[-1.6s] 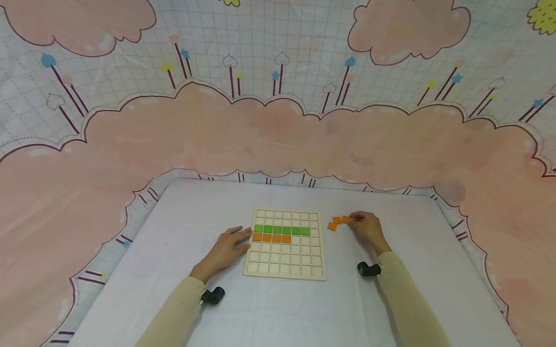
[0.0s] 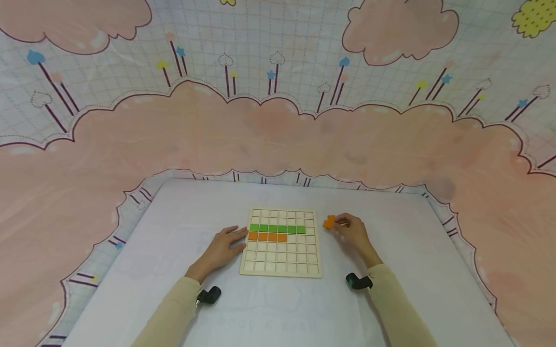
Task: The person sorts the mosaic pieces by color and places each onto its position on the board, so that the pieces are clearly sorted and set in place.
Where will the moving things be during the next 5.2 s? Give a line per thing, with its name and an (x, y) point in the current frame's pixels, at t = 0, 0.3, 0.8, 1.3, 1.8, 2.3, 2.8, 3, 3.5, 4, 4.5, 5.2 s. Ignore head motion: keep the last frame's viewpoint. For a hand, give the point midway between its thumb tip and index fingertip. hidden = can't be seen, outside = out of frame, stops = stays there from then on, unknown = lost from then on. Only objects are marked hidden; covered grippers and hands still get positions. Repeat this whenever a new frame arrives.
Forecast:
orange square mosaic tile: (330, 224) (322, 224) (311, 228) (301, 231) (295, 236) stops
right hand: (328, 223) (321, 224) (309, 227) (299, 231) (292, 233) (289, 234) (289, 236) (291, 233) (306, 229) (320, 225) (326, 221) (329, 218)

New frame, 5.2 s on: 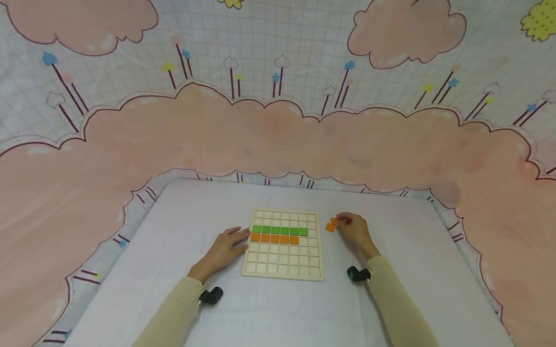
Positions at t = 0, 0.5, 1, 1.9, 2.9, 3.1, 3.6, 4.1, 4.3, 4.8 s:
orange square mosaic tile: (334, 222) (334, 222) (336, 223) (335, 226) (318, 232) (314, 235) (307, 239) stops
right hand: (332, 221) (330, 221) (332, 223) (332, 225) (315, 231) (311, 233) (303, 237) (301, 238) (301, 238) (306, 232)

